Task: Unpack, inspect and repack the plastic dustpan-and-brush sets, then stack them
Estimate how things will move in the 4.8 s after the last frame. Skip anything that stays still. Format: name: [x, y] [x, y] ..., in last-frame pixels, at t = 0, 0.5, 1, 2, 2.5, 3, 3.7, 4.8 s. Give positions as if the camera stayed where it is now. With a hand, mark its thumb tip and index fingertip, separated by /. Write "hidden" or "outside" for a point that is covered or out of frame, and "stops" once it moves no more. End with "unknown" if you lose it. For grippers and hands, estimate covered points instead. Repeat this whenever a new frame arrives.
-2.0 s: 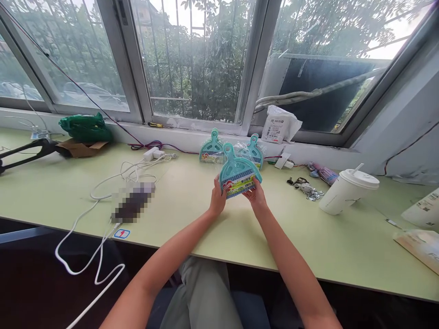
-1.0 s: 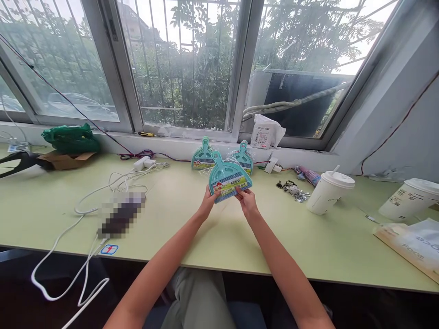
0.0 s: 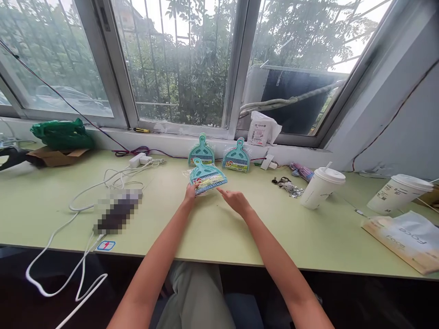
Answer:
teal dustpan-and-brush set in clear bag: [206, 177] [209, 180] [213, 183] [209, 184] [207, 182] [209, 182] [214, 190] [224, 184]
left hand: [200, 186]/[199, 182] [204, 186]/[202, 183] [205, 188]/[205, 185] [201, 188]/[202, 185] [200, 187]/[200, 184] [198, 188]/[200, 185] [207, 197]/[210, 193] [216, 198]/[214, 185]
right hand: [224, 198]/[220, 192] [231, 195]/[228, 195] [219, 197]/[215, 193] [221, 197]/[218, 196] [229, 191]/[229, 191] [227, 192]/[226, 183] [230, 192]/[228, 191] [237, 188]/[241, 184]

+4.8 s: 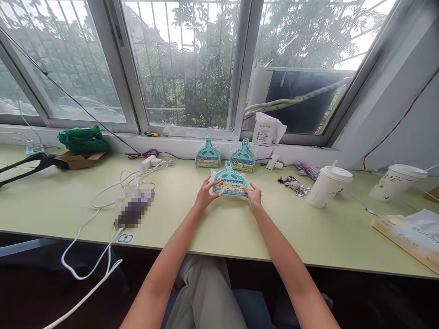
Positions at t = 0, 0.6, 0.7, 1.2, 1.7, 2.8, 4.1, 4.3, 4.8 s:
teal dustpan-and-brush set in clear bag: [230, 182] [222, 179] [223, 179] [236, 171] [242, 155] [242, 155] [243, 158] stops
light teal plastic dustpan: [208, 154] [208, 154] [208, 154] [208, 154] [208, 154] [208, 154] [209, 164] [214, 169] [222, 179]
teal hand brush with blue bristles: [208, 154] [208, 154] [208, 154] [208, 154] [208, 154] [208, 154] [209, 163] [213, 168] [221, 178]
colorful paper label card: [208, 163] [208, 163] [208, 163] [208, 163] [208, 163] [208, 163] [210, 172] [217, 176] [224, 190]
clear plastic bag: [208, 156] [208, 156] [208, 156] [208, 156] [208, 156] [208, 156] [209, 166] [214, 170] [221, 180]
left hand: [222, 195]/[220, 183] [213, 191]/[209, 182] [212, 191]/[209, 182] [224, 180]/[223, 175] [231, 164]/[229, 156] [232, 163]/[229, 158] [201, 164]/[200, 164] [207, 170]/[207, 172] [220, 183]/[214, 181]
right hand: [243, 186]/[246, 182] [236, 185]/[238, 179] [235, 186]/[238, 179] [249, 180]/[249, 178] [251, 167]/[257, 162] [250, 161]/[260, 155] [229, 193]/[224, 188] [227, 191]/[222, 180] [228, 192]/[224, 186]

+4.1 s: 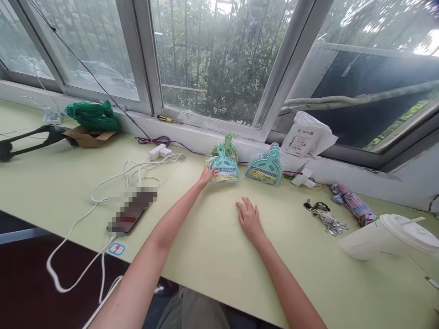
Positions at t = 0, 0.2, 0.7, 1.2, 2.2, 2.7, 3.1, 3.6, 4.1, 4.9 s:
light teal plastic dustpan: [224, 167] [229, 177] [237, 193] [245, 190] [260, 199] [233, 191] [245, 203] [233, 195] [223, 195] [243, 198]
teal hand brush with blue bristles: [224, 165] [228, 175] [237, 191] [245, 188] [258, 196] [232, 192] [243, 204] [271, 208] [274, 223] [246, 199]
colorful paper label card: [224, 177] [231, 187] [238, 208] [250, 205] [262, 205] [300, 214] [312, 226] stops
clear plastic bag: [224, 169] [229, 178] [236, 196] [244, 192] [182, 169] stops
left hand: [214, 167]/[213, 165] [221, 179]/[221, 179] [234, 201]/[227, 194] [241, 205]/[232, 187] [225, 190]/[228, 190] [219, 189]/[222, 187] [236, 199]/[239, 194] [220, 188]/[224, 188] [210, 188]/[209, 189] [228, 197]/[234, 198]
right hand: [243, 212]/[237, 203] [241, 213]/[238, 198] [243, 216]/[239, 206] [255, 207]/[253, 206] [262, 208]/[266, 204] [280, 203]/[270, 210] [250, 208]/[253, 205] [276, 203]/[267, 205] [268, 214]/[274, 214] [243, 197]/[241, 196]

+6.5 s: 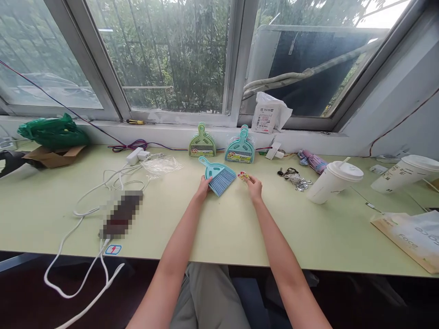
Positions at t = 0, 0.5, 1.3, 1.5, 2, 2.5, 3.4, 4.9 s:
light teal plastic dustpan: [219, 176] [222, 177] [228, 175] [228, 175] [227, 178] [222, 179] [223, 183] [236, 169]
teal hand brush with blue bristles: [219, 177] [220, 176] [227, 172] [226, 174] [225, 176] [219, 178] [221, 181] [234, 167]
colorful paper label card: [245, 177] [226, 181] [234, 179] [233, 179] [233, 182] [227, 180] [228, 185] [242, 175]
clear plastic bag: [162, 166] [162, 166] [159, 168] [177, 174] [186, 179] [184, 178] [193, 168] [229, 162]
left hand: [213, 176]/[210, 175] [219, 182]/[214, 177] [186, 173]/[180, 166] [183, 178]/[183, 180] [196, 185]/[199, 184] [203, 187]/[207, 183] [194, 185]/[202, 173] [228, 174]/[230, 172]
right hand: [243, 178]/[243, 174] [222, 185]/[225, 176] [234, 181]/[237, 177] [234, 181]/[237, 177] [233, 182]/[236, 179] [228, 184]/[231, 180] [227, 185]/[230, 182] [240, 176]/[242, 175]

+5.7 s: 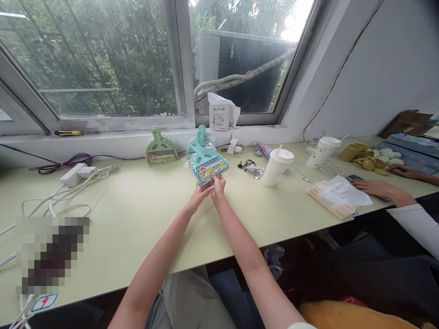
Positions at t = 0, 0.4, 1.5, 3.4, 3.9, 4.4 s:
light teal plastic dustpan: [208, 164] [202, 165] [181, 182] [191, 163] [192, 165] [198, 154]
teal hand brush with blue bristles: [206, 162] [201, 162] [180, 181] [189, 161] [193, 156] [198, 152]
colorful paper label card: [212, 169] [207, 170] [185, 189] [192, 168] [196, 165] [200, 163]
clear plastic bag: [204, 161] [200, 164] [181, 182] [190, 163] [194, 158] [197, 153]
left hand: [210, 184]/[206, 175] [202, 179]/[199, 173] [175, 193]/[175, 187] [184, 169]/[186, 167] [187, 164]/[192, 162] [190, 164]/[189, 159]
right hand: [210, 171]/[213, 168] [207, 174]/[208, 170] [196, 185]/[196, 186] unknown

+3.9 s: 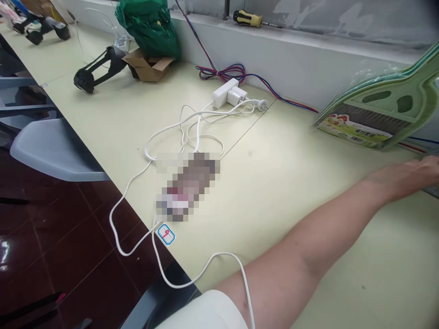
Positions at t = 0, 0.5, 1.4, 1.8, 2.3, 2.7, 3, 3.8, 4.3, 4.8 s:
light teal plastic dustpan: [433, 181] outside outside outside stops
green dustpan-and-brush set in clear bag: [377, 110] [377, 110] [377, 110] [377, 110] [378, 103] [370, 139] [395, 179] [423, 238] [398, 239] [360, 246]
left hand: [427, 174]/outside [434, 176]/outside outside [428, 151]/[426, 130] [349, 113]/[336, 107] [360, 129]/[352, 120] [364, 196]/[356, 187] [417, 265]/[385, 213] [363, 190]/[353, 189] [345, 192]/[327, 188]

